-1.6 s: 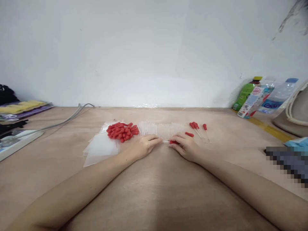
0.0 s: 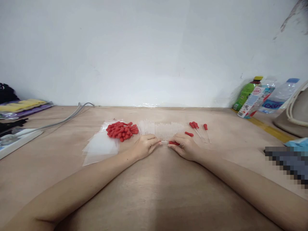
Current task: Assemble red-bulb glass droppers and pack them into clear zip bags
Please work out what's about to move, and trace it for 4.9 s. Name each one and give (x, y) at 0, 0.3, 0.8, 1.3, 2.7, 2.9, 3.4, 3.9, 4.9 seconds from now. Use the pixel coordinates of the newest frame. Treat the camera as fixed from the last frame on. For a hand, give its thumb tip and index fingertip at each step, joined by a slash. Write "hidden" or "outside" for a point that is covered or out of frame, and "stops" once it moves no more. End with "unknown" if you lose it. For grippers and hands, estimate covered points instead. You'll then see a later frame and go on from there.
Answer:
red rubber bulb: (173, 143) (172, 143) (173, 142) (173, 139) hidden hidden (202, 126) stops
clear glass dropper tube: (164, 142) (163, 142) (163, 142) (163, 140) hidden hidden (206, 135) stops
red rubber bulb: (189, 134) (189, 134) (189, 134) hidden hidden hidden (175, 135) (175, 136) (173, 138)
left hand: (161, 143)/(162, 143) (163, 144)/(163, 143) (161, 143)/(162, 143) (161, 142)/(162, 142) (159, 140)/(160, 137) (158, 140)/(158, 133) (156, 133)/(153, 128) (157, 128)/(152, 129) (159, 140)/(162, 138)
right hand: (170, 145)/(169, 145) (169, 145)/(168, 145) (171, 144)/(169, 142) (170, 142)/(169, 140) (187, 132)/(192, 134) (186, 128)/(191, 131) (172, 138)/(174, 136) (173, 138)/(173, 135) (173, 140)/(170, 140)

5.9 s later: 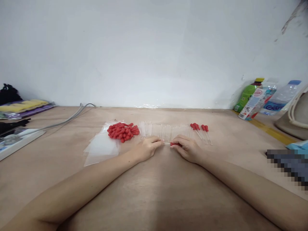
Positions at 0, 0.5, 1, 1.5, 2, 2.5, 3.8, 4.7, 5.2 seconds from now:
red rubber bulb: (174, 145) (175, 141) (173, 143) (171, 143) (181, 126) (201, 120) (197, 125) stops
clear glass dropper tube: (166, 144) (165, 141) (165, 143) (164, 143) (170, 134) (203, 131) hidden hidden hidden
red rubber bulb: hidden hidden hidden hidden hidden hidden (135, 128) (145, 123) (158, 137)
clear glass dropper tube: hidden hidden hidden hidden hidden hidden (176, 135) (170, 136) (169, 137)
left hand: (160, 144)/(164, 145) (161, 143)/(165, 142) (162, 144)/(163, 144) (163, 145)/(164, 144) (162, 142)/(163, 134) (162, 142)/(163, 137) (137, 130)/(137, 131) (145, 123)/(145, 123) (162, 140)/(158, 138)
right hand: (174, 146)/(171, 146) (173, 144)/(171, 143) (172, 145)/(170, 145) (169, 146)/(168, 145) (179, 127)/(178, 123) (200, 120)/(200, 119) (176, 133)/(180, 136) (174, 139)/(175, 140) (173, 139)/(174, 139)

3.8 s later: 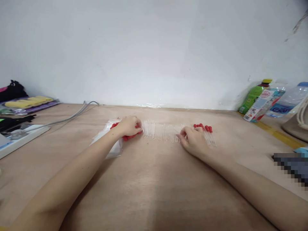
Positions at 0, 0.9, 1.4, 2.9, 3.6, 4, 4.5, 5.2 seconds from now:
red rubber bulb: (138, 126) (148, 122) (162, 136) (164, 138) (167, 141) (166, 142) (166, 142) (206, 123)
clear glass dropper tube: (179, 135) (173, 136) (172, 137) (172, 138) (171, 141) (172, 143) (171, 142) (212, 133)
left hand: (140, 129)/(140, 129) (149, 122)/(149, 122) (165, 140)/(161, 138) (167, 140)/(169, 137) (168, 144)/(170, 142) (167, 144)/(170, 140) (168, 144)/(170, 145) (163, 141)/(164, 135)
right hand: (179, 133)/(183, 136) (177, 139)/(178, 140) (176, 139)/(177, 139) (176, 140)/(173, 140) (174, 143)/(169, 142) (175, 144)/(172, 143) (174, 144)/(170, 144) (207, 127)/(209, 129)

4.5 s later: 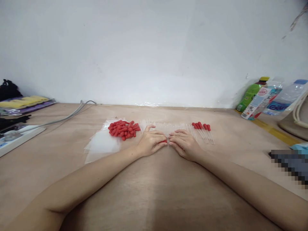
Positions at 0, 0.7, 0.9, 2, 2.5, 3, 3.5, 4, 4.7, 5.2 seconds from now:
red rubber bulb: (164, 141) (205, 121) (205, 125) hidden hidden hidden hidden hidden hidden hidden
clear glass dropper tube: (169, 141) (210, 132) (211, 134) hidden hidden hidden hidden hidden hidden hidden
red rubber bulb: hidden hidden hidden hidden (138, 127) (137, 120) (159, 133) (161, 134) (162, 139) (162, 142)
clear glass dropper tube: hidden hidden hidden hidden (181, 133) (181, 133) (171, 133) (170, 136) (171, 140) (170, 142)
left hand: (167, 143)/(169, 144) (162, 140)/(163, 134) (161, 140)/(162, 135) (139, 129)/(140, 129) (139, 130)/(138, 129) (142, 120)/(142, 120) (164, 135)/(159, 134) (164, 137)/(166, 135) (166, 141)/(167, 141) (168, 144)/(167, 143)
right hand: (172, 143)/(169, 143) (206, 125)/(207, 128) (206, 128)/(209, 131) (185, 129)/(189, 131) (182, 134)/(185, 135) (181, 133)/(185, 135) (177, 137)/(175, 135) (175, 139)/(172, 138) (176, 140)/(173, 141) (174, 142)/(174, 147)

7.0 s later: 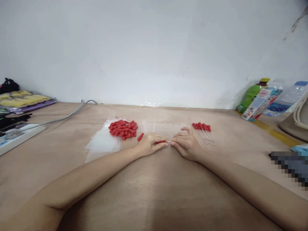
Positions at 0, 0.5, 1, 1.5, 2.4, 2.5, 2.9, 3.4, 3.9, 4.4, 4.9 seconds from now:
red rubber bulb: (161, 142) (161, 140) (162, 139) (195, 117) hidden hidden hidden hidden hidden hidden hidden
clear glass dropper tube: (170, 142) (170, 140) (171, 141) (200, 124) hidden hidden hidden hidden hidden hidden hidden
red rubber bulb: (141, 137) (141, 137) (141, 137) (141, 136) (142, 135) (142, 135) (155, 129) (160, 134) (160, 135) (163, 140) (160, 140)
clear glass dropper tube: hidden hidden hidden hidden (190, 131) (190, 131) (181, 128) (170, 134) (169, 138) (170, 142) (169, 141)
left hand: (168, 144)/(169, 145) (166, 144)/(166, 141) (166, 143)/(166, 141) (150, 132)/(150, 129) (143, 137)/(135, 140) (143, 136)/(135, 139) (154, 131)/(152, 134) (161, 135)/(164, 135) (163, 137)/(164, 136) (165, 143)/(167, 143) (165, 143)/(167, 142)
right hand: (173, 142)/(173, 145) (175, 141)/(172, 143) (174, 142)/(172, 144) (197, 124)/(197, 122) (193, 133)/(195, 134) (194, 133)/(195, 134) (186, 131)/(184, 130) (178, 139)/(172, 136) (175, 142)/(171, 141) (176, 142)/(171, 143) (174, 142)/(172, 143)

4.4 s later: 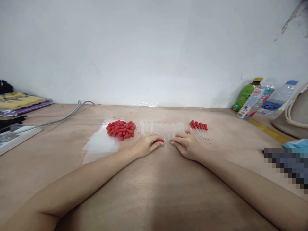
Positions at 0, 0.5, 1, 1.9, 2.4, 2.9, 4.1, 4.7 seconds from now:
red rubber bulb: (160, 140) (158, 140) (159, 143) (192, 118) (195, 121) stops
clear glass dropper tube: (168, 141) (167, 140) (168, 144) (198, 127) (201, 130) hidden hidden hidden
red rubber bulb: hidden hidden hidden hidden hidden hidden (145, 119) (158, 134)
clear glass dropper tube: hidden hidden hidden hidden hidden hidden (176, 128) (167, 135)
left hand: (163, 143)/(165, 142) (163, 143)/(165, 141) (164, 146)/(165, 145) (162, 144)/(166, 137) (162, 145)/(165, 143) (162, 144)/(164, 143) (147, 119)/(147, 118) (161, 136)/(158, 134)
right hand: (174, 141)/(169, 142) (172, 141)/(170, 142) (169, 143)/(170, 148) (196, 123)/(198, 128) (196, 126)/(200, 131) (189, 129)/(193, 135) (181, 132)/(179, 132) (174, 138)/(173, 139)

